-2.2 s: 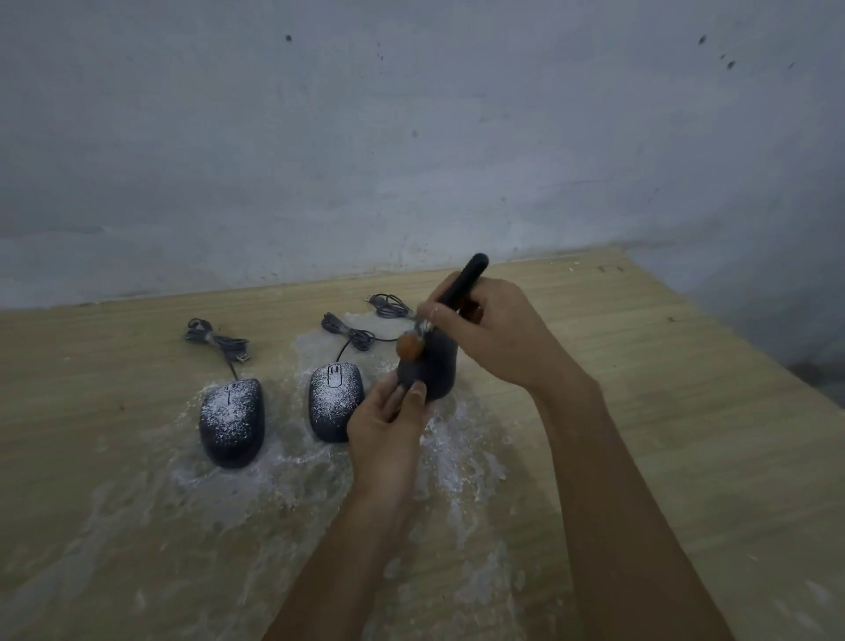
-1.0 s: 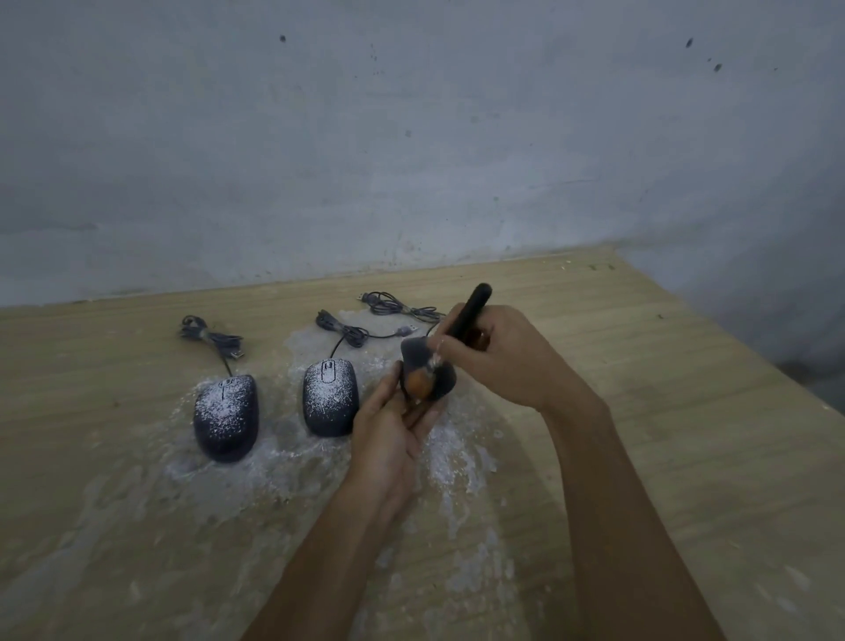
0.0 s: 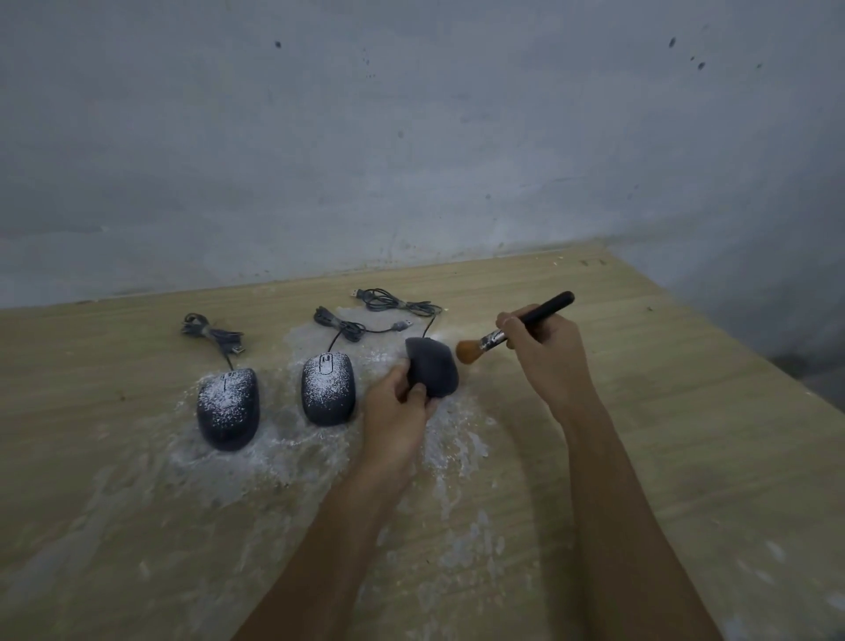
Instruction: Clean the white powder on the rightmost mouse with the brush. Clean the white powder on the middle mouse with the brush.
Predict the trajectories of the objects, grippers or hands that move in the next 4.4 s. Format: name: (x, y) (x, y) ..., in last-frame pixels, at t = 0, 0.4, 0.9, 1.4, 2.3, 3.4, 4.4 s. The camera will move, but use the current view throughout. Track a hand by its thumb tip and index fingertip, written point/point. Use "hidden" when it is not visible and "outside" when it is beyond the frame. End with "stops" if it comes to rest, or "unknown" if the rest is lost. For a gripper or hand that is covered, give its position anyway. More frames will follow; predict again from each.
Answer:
black-handled makeup brush: (515, 326) (505, 329) (411, 332) (393, 345) (399, 325) (384, 298) (390, 292)
black wired mouse: (432, 366) (434, 375) (423, 383) stops
black wired mouse: (327, 389) (327, 389) (327, 389) (327, 384) (334, 378) (336, 372) (334, 370)
left hand: (419, 390)/(411, 358) (403, 384)/(419, 373) (317, 402)/(309, 382) (358, 395)/(297, 385) (320, 388)/(331, 388) (320, 396)/(326, 370) (317, 396)/(322, 367)
right hand: (504, 314)/(500, 327) (495, 316)/(491, 327) (403, 325)/(393, 327) (383, 341)/(375, 333) (390, 314)/(383, 318) (374, 291)/(375, 306) (378, 285)/(375, 298)

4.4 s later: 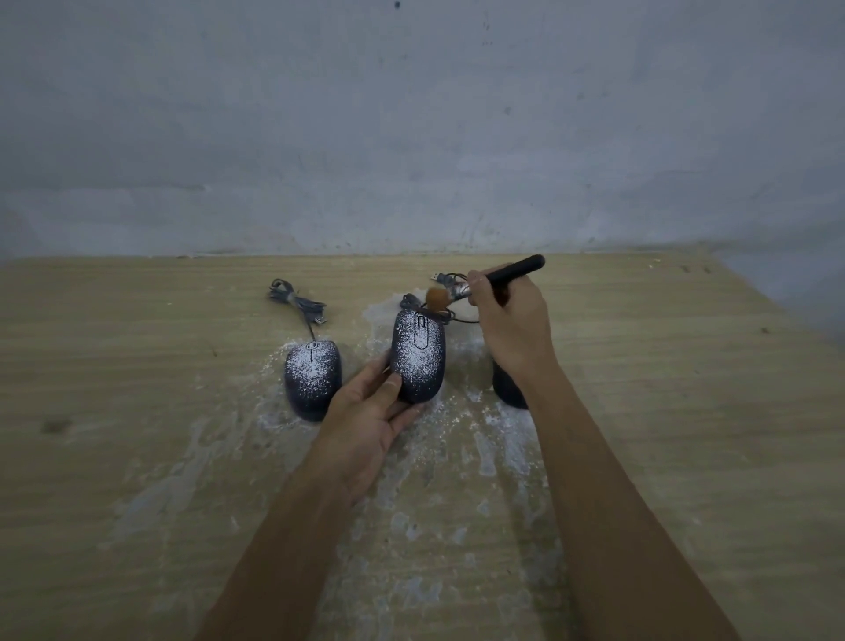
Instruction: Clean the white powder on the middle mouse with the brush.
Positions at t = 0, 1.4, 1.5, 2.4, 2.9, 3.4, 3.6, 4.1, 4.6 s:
black-handled makeup brush: (486, 282) (480, 284) (470, 290) (491, 286) (502, 283) (506, 296) (494, 299) stops
right hand: (475, 272)/(469, 286) (467, 275)/(462, 289) (459, 282)/(458, 295) (473, 277)/(472, 292) (486, 271)/(484, 290) (493, 285)/(491, 301) (482, 287)/(482, 309) (478, 286)/(478, 298) (475, 286)/(475, 302)

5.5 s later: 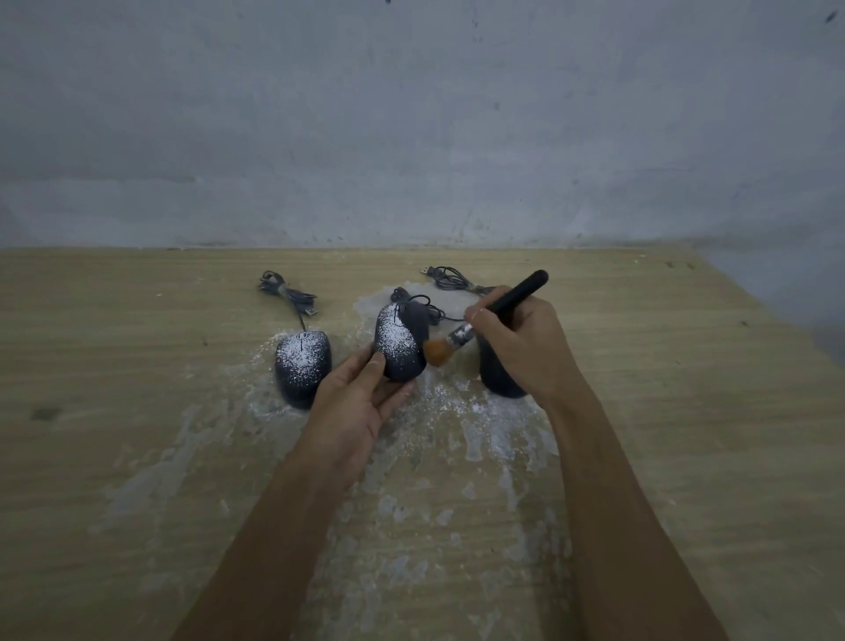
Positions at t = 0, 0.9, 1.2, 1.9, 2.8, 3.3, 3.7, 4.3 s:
black-handled makeup brush: (486, 316) (506, 290) (491, 298) (474, 299) (485, 307) (498, 295) (483, 290) (469, 264)
black wired mouse: (401, 341) (413, 342) (413, 342) (413, 341) (406, 340) (408, 342) (414, 346) (418, 348)
left hand: (385, 357)/(391, 340) (391, 362)/(394, 340) (392, 361)/(393, 337) (392, 360)/(391, 338) (387, 354)/(395, 340) (389, 358)/(393, 344) (396, 366)/(395, 342) (397, 369)/(398, 342)
right hand: (470, 304)/(469, 318) (493, 280)/(487, 291) (472, 287)/(471, 299) (459, 293)/(456, 303) (470, 301)/(469, 315) (484, 286)/(479, 297) (470, 278)/(469, 292) (454, 256)/(452, 266)

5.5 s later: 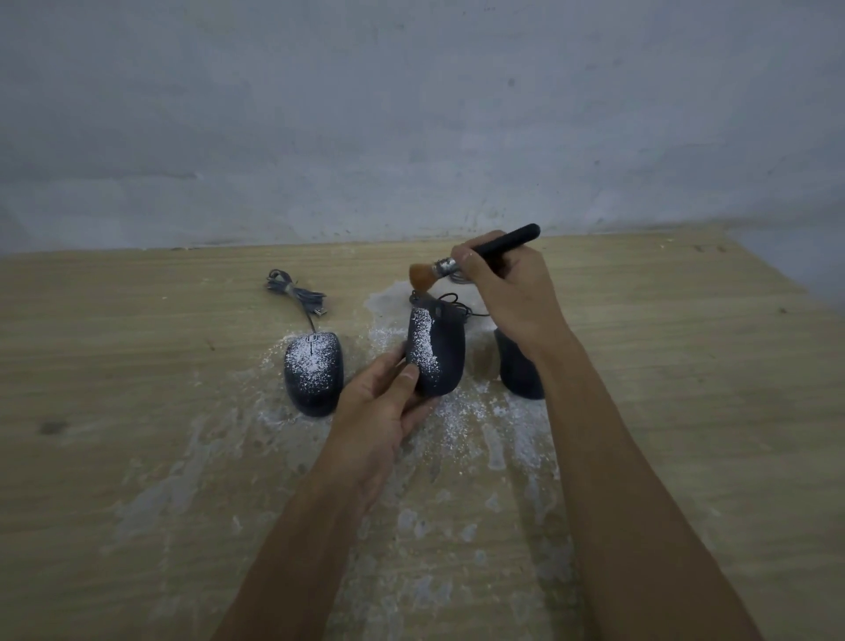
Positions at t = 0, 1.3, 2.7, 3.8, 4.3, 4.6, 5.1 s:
black-handled makeup brush: (475, 255) (466, 267) (481, 275) (491, 309) (509, 322) stops
right hand: (451, 247)/(450, 256) (447, 261)/(444, 271) (463, 269)/(463, 281) (473, 299)/(469, 307) (489, 311)/(485, 323) (490, 317)/(486, 329) (489, 321)/(485, 334)

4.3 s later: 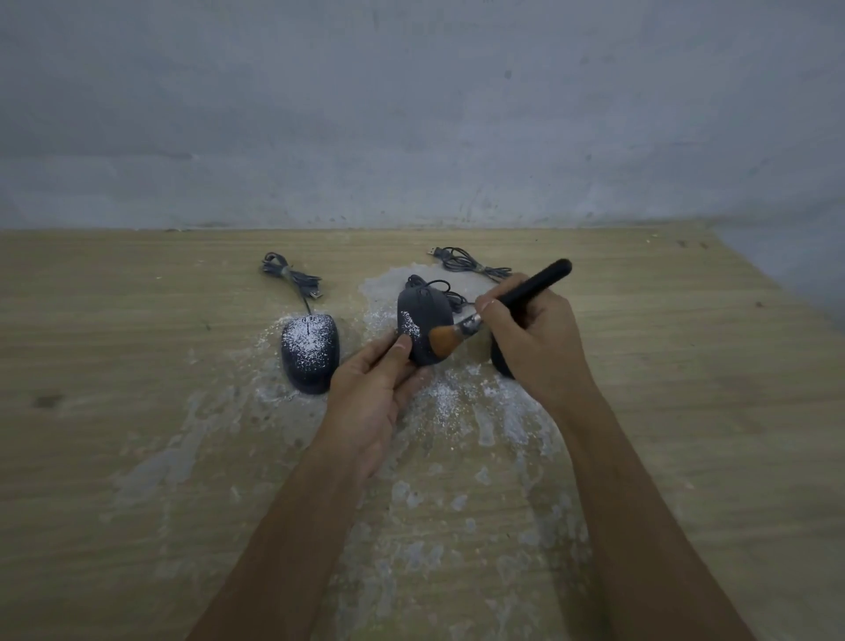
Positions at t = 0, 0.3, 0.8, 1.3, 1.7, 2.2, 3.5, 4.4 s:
black-handled makeup brush: (502, 304) (501, 305) (500, 302) (506, 301) (490, 306) (495, 299) (485, 307) (470, 312)
left hand: (409, 341)/(413, 328) (405, 341)/(411, 328) (406, 340)/(410, 326) (409, 347)/(410, 331) (412, 347)/(409, 332) (408, 346)/(416, 335) (410, 358)/(419, 338) (422, 362)/(417, 334)
right hand: (483, 293)/(479, 304) (483, 299)/(479, 310) (483, 303)/(479, 315) (486, 300)/(483, 308) (475, 301)/(469, 308) (477, 294)/(471, 303) (466, 303)/(465, 309) (453, 305)/(452, 306)

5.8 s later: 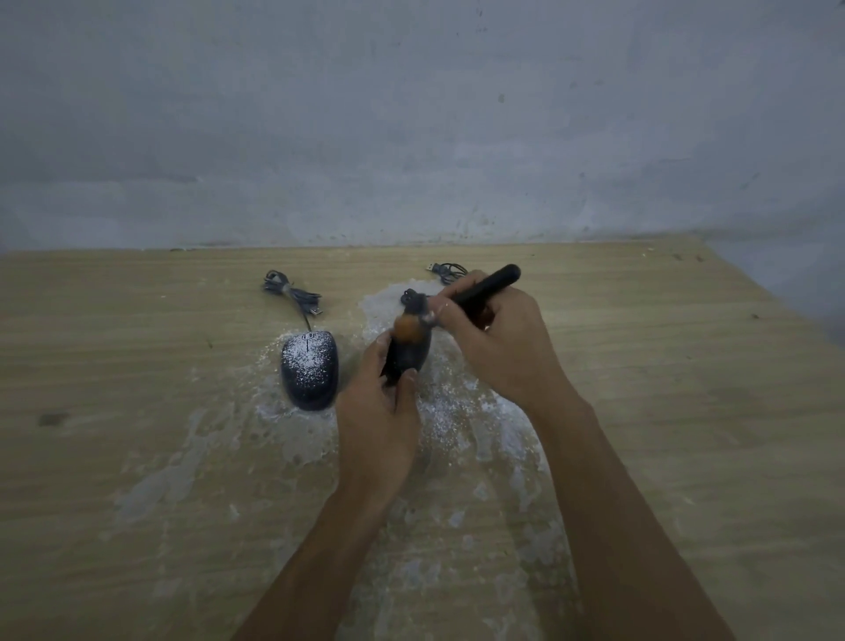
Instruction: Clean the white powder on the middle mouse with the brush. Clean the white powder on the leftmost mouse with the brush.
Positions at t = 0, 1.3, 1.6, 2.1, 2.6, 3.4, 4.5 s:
black-handled makeup brush: (458, 301) (445, 344) (437, 346) (442, 349) (525, 300) (529, 302) (386, 341)
black wired mouse: (408, 346) (410, 339) (415, 341) (416, 342) (423, 362) (429, 360) hidden
left hand: (409, 368)/(394, 325) (370, 364)/(398, 348) (374, 367)/(407, 355) (377, 368)/(408, 357) (382, 360)/(414, 366) (399, 333)/(399, 339) (275, 392)/(259, 369)
right hand: (437, 298)/(438, 313) (423, 340)/(426, 352) (419, 346)/(418, 357) (422, 348)/(430, 360) (512, 289)/(509, 296) (514, 290)/(512, 295) (374, 333)/(368, 335)

